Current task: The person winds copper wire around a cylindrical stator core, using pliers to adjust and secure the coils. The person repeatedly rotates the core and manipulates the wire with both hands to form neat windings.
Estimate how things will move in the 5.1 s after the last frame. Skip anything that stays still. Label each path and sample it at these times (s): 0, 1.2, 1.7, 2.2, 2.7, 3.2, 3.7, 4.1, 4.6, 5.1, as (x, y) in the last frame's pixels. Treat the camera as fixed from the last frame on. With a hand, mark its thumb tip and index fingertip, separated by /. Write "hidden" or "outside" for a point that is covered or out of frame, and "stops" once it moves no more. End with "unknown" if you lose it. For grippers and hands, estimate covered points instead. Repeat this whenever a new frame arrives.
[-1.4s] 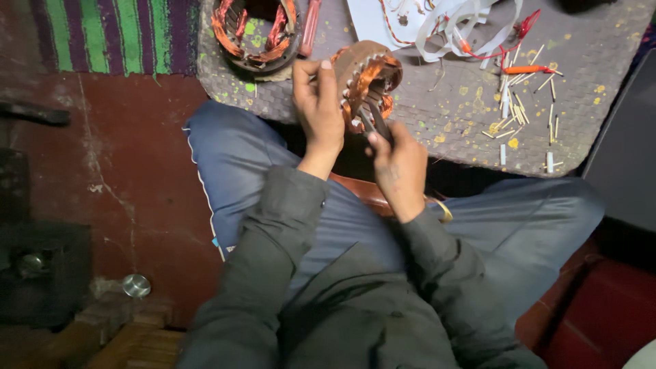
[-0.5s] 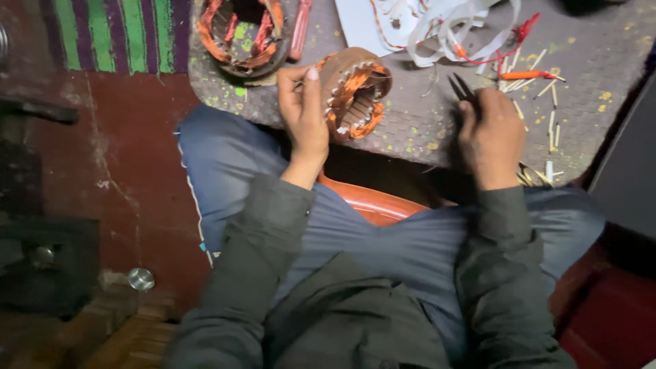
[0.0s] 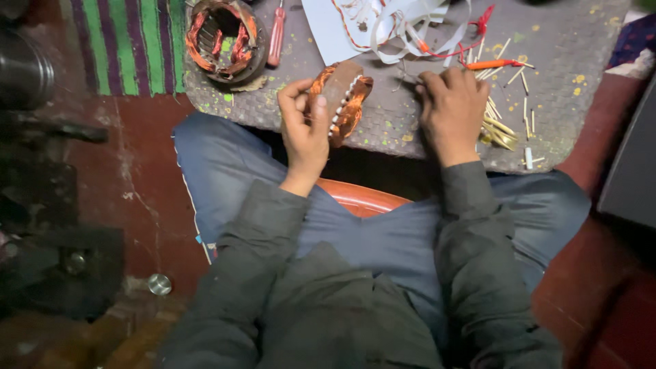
brass-handled scissors: (476, 120) (468, 107) (455, 103) stops
left hand: (321, 100)/(309, 84) (326, 119)/(325, 113) (325, 111)/(323, 88) (328, 109)/(335, 89) (300, 90)/(292, 80) (325, 108)/(327, 84) (320, 104)/(325, 86) (325, 107)/(327, 89) (327, 108)/(326, 84) (316, 104)/(330, 85)
right hand: (420, 88)/(424, 77) (414, 85)/(431, 59) (395, 90)/(410, 76) (366, 115)/(369, 97) (364, 108)/(368, 96) (367, 105)/(371, 92) (361, 108)/(373, 99) (360, 109)/(370, 100) (363, 115)/(370, 100) (361, 121)/(358, 104)

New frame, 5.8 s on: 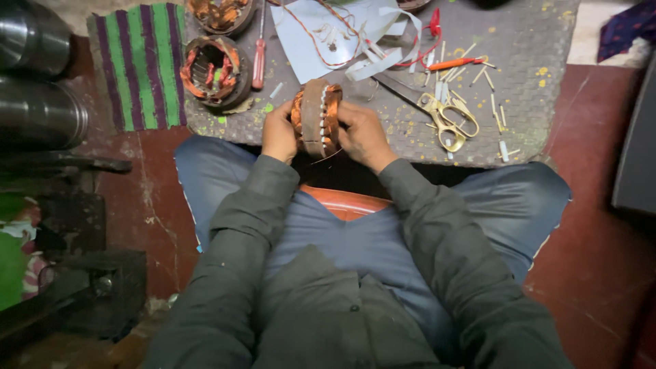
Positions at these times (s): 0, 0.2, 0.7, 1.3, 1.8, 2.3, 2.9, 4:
left hand: (301, 116)/(309, 101) (297, 115)/(306, 103) (306, 108)/(309, 90) (304, 100)/(316, 94) (316, 125)/(316, 112) (311, 124)/(315, 110) (318, 129)/(315, 113) (305, 85)/(293, 78)
right hand: (329, 125)/(325, 114) (333, 123)/(331, 110) (339, 120)/(344, 101) (342, 121)/(351, 113) (343, 122)/(340, 111) (343, 133)/(347, 116) (345, 130)/(345, 119) (330, 148)/(335, 138)

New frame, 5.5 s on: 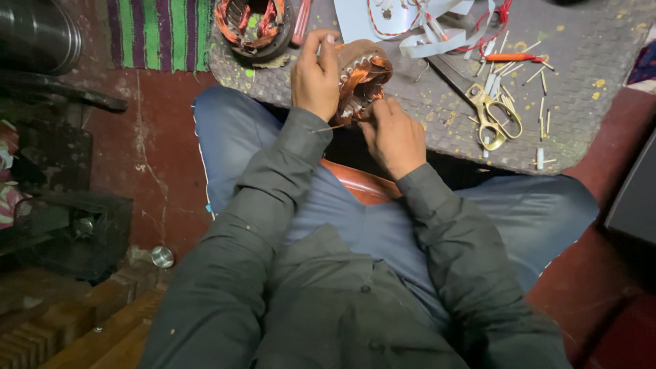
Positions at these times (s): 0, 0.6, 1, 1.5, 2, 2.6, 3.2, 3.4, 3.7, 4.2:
copper-wound stator core with white slot insulation: (360, 80) (367, 79) (365, 80) (370, 82) (375, 86) stops
left hand: (329, 42)/(333, 39) (339, 43)/(341, 36) (334, 42)/(339, 38) (344, 52)/(350, 44) (352, 57)/(355, 46) (358, 63)/(361, 52) (364, 66)/(366, 53) (361, 66)/(362, 53) (357, 63)/(359, 49) (359, 63)/(363, 53)
right hand: (362, 125)/(371, 114) (363, 123)/(372, 118) (361, 123)/(373, 117) (367, 117)/(376, 115) (368, 117)/(375, 103) (372, 119)/(377, 104) (376, 117)/(379, 98) (370, 115)/(377, 97) (369, 112)/(377, 95) (377, 120)/(383, 106)

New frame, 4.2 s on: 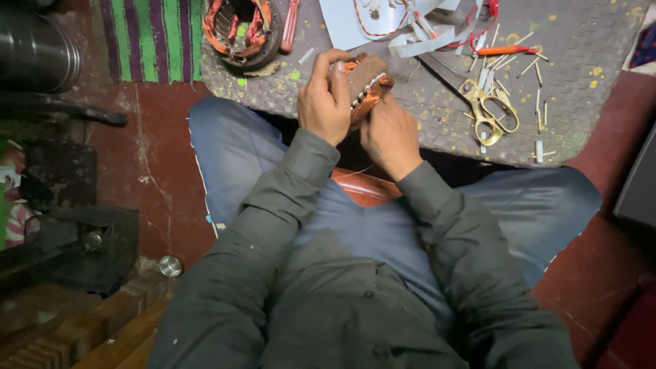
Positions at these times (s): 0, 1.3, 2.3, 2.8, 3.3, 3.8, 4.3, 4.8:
copper-wound stator core with white slot insulation: (364, 87) (358, 86) (368, 83) (358, 98) (371, 74) (370, 80) (370, 88) (367, 88)
left hand: (341, 66)/(345, 55) (327, 55)/(337, 48) (344, 57)/(349, 50) (333, 86)/(321, 77) (366, 110)/(357, 92) (374, 122)/(360, 101) (377, 133)/(367, 110) (298, 119)/(283, 107)
right hand: (364, 121)/(369, 106) (363, 101)/(372, 98) (362, 107)/(363, 104) (354, 114)/(356, 103) (381, 104)/(375, 90) (390, 109)/(384, 91) (390, 113)/(384, 92) (384, 109)/(380, 80)

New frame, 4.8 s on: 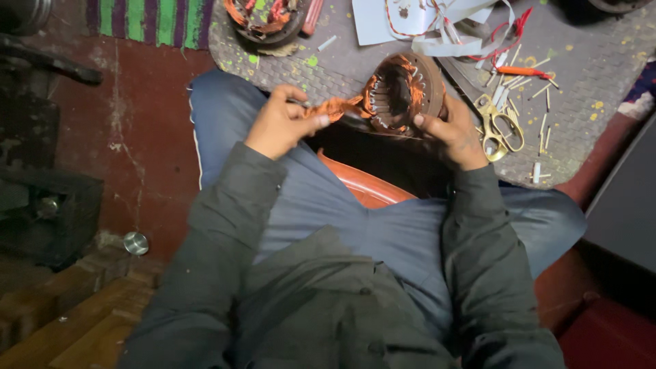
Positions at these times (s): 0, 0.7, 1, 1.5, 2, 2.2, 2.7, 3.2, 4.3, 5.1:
copper-wound stator core with white slot insulation: (404, 94) (402, 91) (402, 92) (402, 87) (399, 84) (393, 83) (382, 86) (365, 70) (386, 77) (378, 77)
left hand: (325, 116)/(309, 101) (321, 141)/(322, 124) (367, 133)/(366, 110) (544, 316)/(559, 299) (396, 126)/(395, 129) (377, 83)/(365, 72) (369, 71)/(377, 71) (333, 35)/(348, 44) (378, 43)/(367, 58) (349, 35)/(353, 53)
right hand: (420, 120)/(416, 87) (417, 111)/(416, 88) (413, 113)/(413, 93) (399, 118)/(405, 92) (391, 119)/(401, 91) (384, 125)/(397, 87) (480, 110)/(472, 98) (462, 93)/(466, 73) (398, 92)/(415, 76) (409, 90)/(411, 81)

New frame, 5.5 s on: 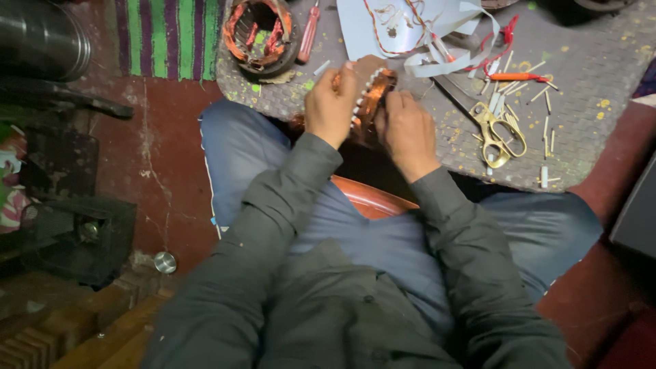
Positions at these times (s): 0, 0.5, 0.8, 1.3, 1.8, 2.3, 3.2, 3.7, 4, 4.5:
left hand: (348, 65)/(345, 77) (356, 69)/(348, 76) (356, 67)/(349, 78) (357, 70)/(351, 78) (356, 70)/(350, 79) (360, 72)/(353, 81) (333, 114)/(334, 104) (337, 128)/(340, 108) (337, 124)/(341, 108) (335, 120)/(340, 113)
right hand: (382, 110)/(390, 105) (375, 115)/(380, 98) (375, 115)/(383, 97) (376, 109)/(375, 91) (367, 111)/(372, 93) (367, 109)/(372, 96) (386, 116)/(391, 115) (396, 120)/(399, 110) (383, 129)/(378, 118) (388, 133)/(388, 115)

